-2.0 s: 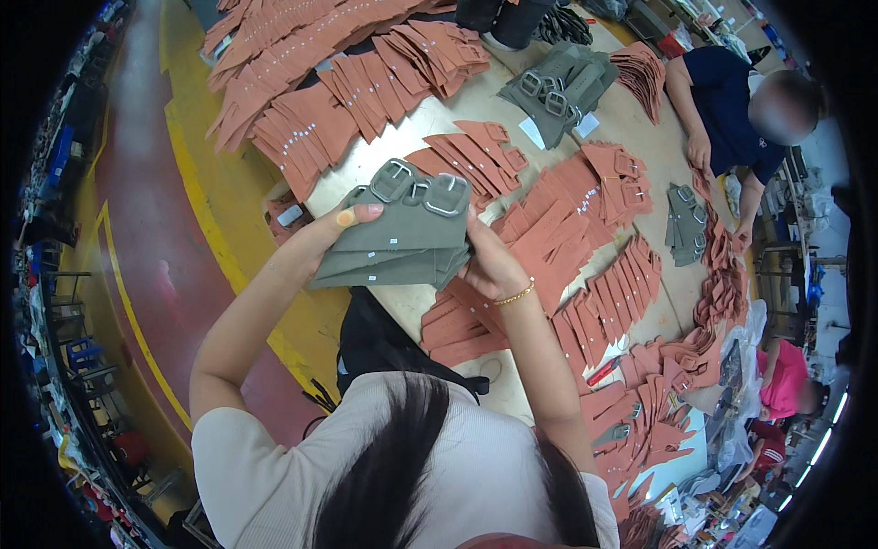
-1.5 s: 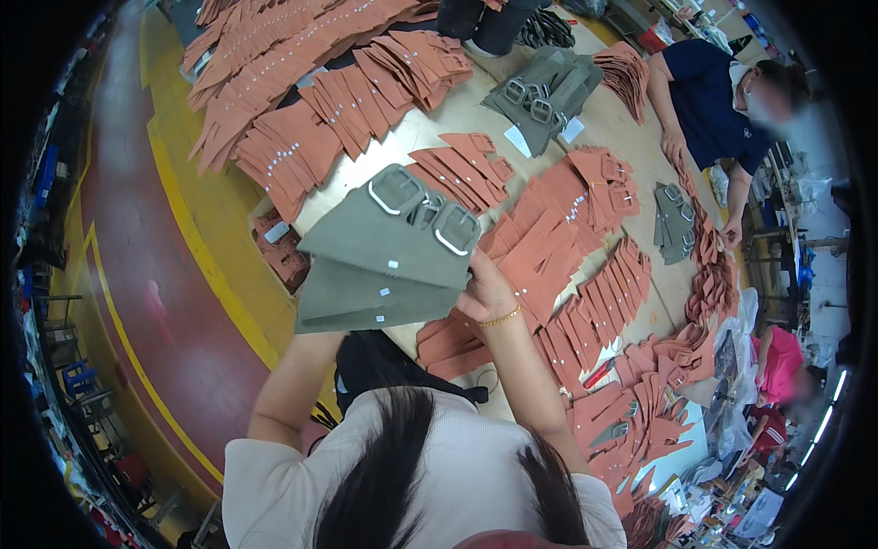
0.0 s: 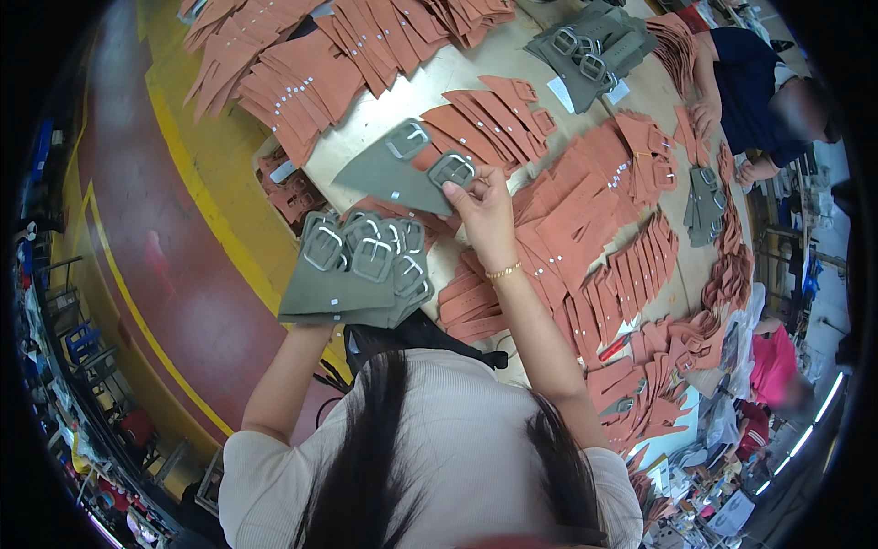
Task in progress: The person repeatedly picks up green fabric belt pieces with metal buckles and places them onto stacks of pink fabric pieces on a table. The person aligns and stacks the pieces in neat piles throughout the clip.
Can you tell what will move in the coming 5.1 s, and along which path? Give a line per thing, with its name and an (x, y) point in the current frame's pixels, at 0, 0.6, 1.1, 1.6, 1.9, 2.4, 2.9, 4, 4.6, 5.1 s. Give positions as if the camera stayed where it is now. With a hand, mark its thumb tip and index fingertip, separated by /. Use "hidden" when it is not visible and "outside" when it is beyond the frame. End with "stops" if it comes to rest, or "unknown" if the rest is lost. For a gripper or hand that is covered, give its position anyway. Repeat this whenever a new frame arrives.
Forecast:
stack of green buckled fabric pieces: (357, 274) (333, 279) (359, 278) (362, 276) (351, 272) (369, 264) (374, 263) (362, 264) (387, 262) (375, 262)
green fabric piece with buckles: (405, 170) (400, 192) stops
green fabric piece with buckles: (343, 279) (326, 281) (419, 169) (410, 175) stops
green fabric piece with buckles: hidden hidden (343, 288) (351, 287) (350, 281) (417, 158) (439, 157) (426, 159) stops
green fabric piece with buckles: hidden hidden hidden hidden hidden (370, 262) (377, 259) (366, 261) (449, 144) (449, 144)
green fabric piece with buckles: hidden hidden hidden hidden hidden hidden hidden hidden (396, 250) (381, 267)
left hand: (315, 236)/(341, 217) (308, 252)/(329, 228) (319, 255)/(344, 234) (325, 246)/(357, 226) (329, 250)/(353, 225) (329, 245)/(366, 233) (340, 244)/(378, 234) (341, 239)/(377, 230) (356, 238)/(390, 228) (361, 235)/(394, 226)
right hand: (440, 188)/(461, 170) (366, 284)/(374, 242) (458, 181)/(477, 163) (426, 215)/(455, 183) (398, 292)/(405, 251) (462, 183)/(486, 168) (472, 177)/(486, 142) (404, 282)/(416, 265) (450, 193)/(467, 164) (405, 291)/(397, 240)

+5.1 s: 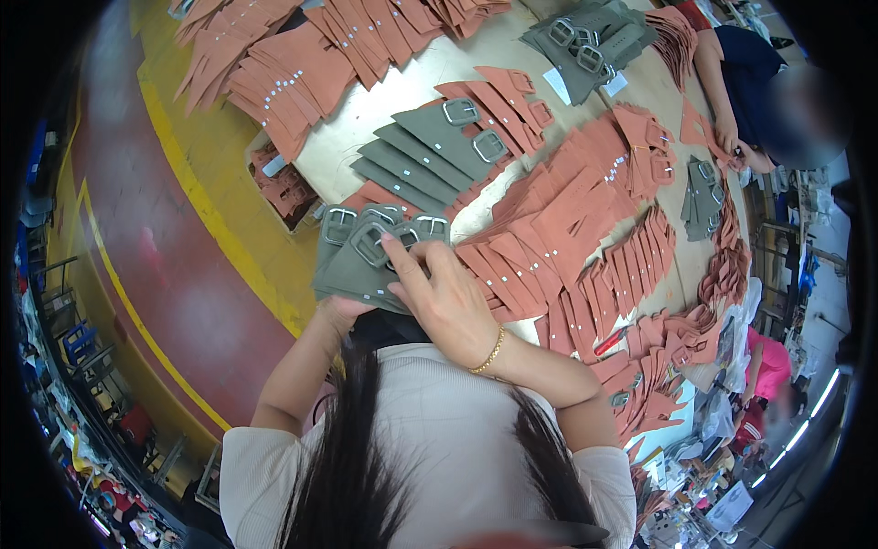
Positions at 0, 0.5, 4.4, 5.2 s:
stack of green buckled fabric pieces: (368, 258) (386, 256) (333, 226) (353, 251)
green fabric piece with buckles: (373, 264) (465, 123) (474, 109) (474, 109)
left hand: (353, 230)/(386, 221) (353, 230)/(395, 222) (292, 192)/(341, 169) (313, 221)/(355, 204)
right hand: (397, 288)/(389, 237) (480, 120)/(487, 108) (323, 189)/(322, 176) (346, 164)/(338, 92)

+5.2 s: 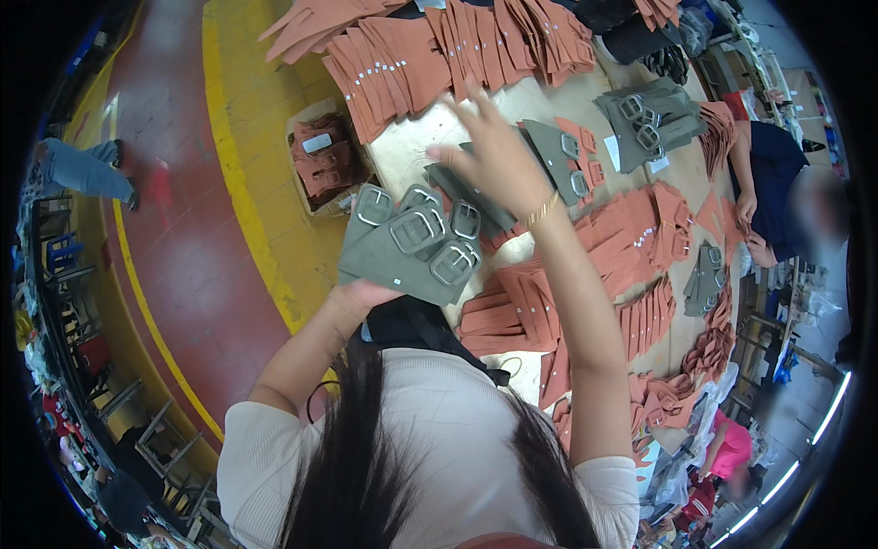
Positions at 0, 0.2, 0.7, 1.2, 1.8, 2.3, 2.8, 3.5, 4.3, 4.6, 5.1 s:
stack of green buckled fabric pieces: (407, 247) (397, 233) (429, 227) (446, 230) (425, 214) (461, 221) (459, 216) hidden hidden hidden hidden
green fabric piece with buckles: (409, 257) (411, 245) (537, 197) (554, 152) (596, 147) stops
green fabric piece with buckles: hidden hidden (437, 233) (456, 238) (527, 202) (566, 142) (586, 154) stops
green fabric piece with buckles: hidden hidden hidden hidden hidden (476, 228) (491, 225) (572, 134) (623, 169) stops
green fabric piece with buckles: hidden hidden hidden hidden hidden (420, 212) (445, 206) (471, 215) (629, 132) (583, 134) (598, 143)
left hand: (375, 207)/(424, 204) (380, 200)/(428, 197) (405, 199)/(442, 195) (416, 204)/(455, 201) (426, 197)/(474, 201) (441, 200)/(487, 207) (457, 175)/(512, 193) (452, 167)/(506, 190) (594, 166)/(600, 140) (567, 183)/(577, 153) (598, 172)/(598, 147)
right hand: (431, 164)/(445, 96) (419, 246)/(438, 176) (540, 197)/(573, 151) (562, 147)/(595, 121) (548, 207)/(570, 177) (579, 132)/(599, 119) (512, 211)/(533, 178) (587, 123)/(604, 126) (660, 128)/(651, 124) (603, 127)/(606, 121) (665, 195)/(669, 188)

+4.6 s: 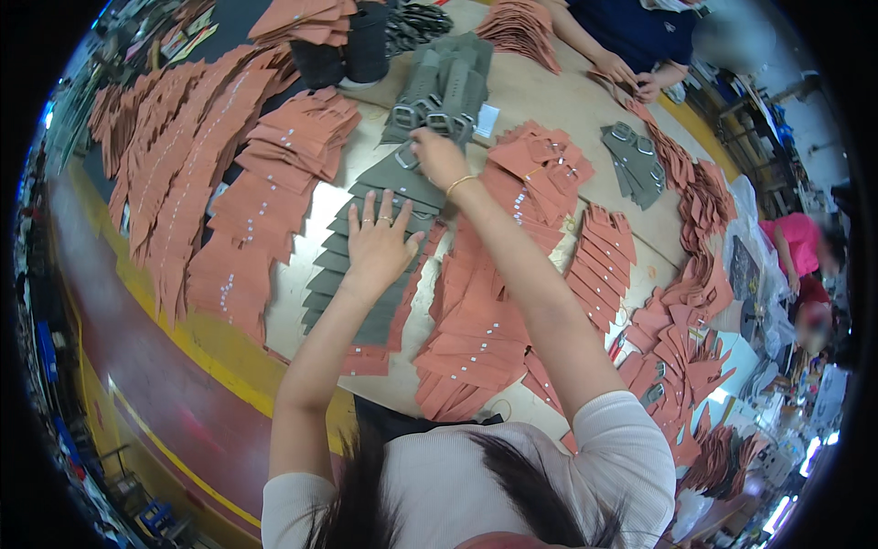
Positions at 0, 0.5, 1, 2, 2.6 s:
small bunch of green buckled pieces: (634, 163) (634, 163) (623, 159) (625, 152) (679, 110)
left hand: (417, 235)/(404, 201) (417, 211)/(403, 188) (499, 257)/(496, 219) (325, 287)/(317, 260) (471, 204)/(503, 217)
right hand: (413, 148)/(413, 139) (504, 153)/(504, 140) (627, 174)/(645, 201) (632, 160)/(636, 168) (702, 138)/(700, 124)

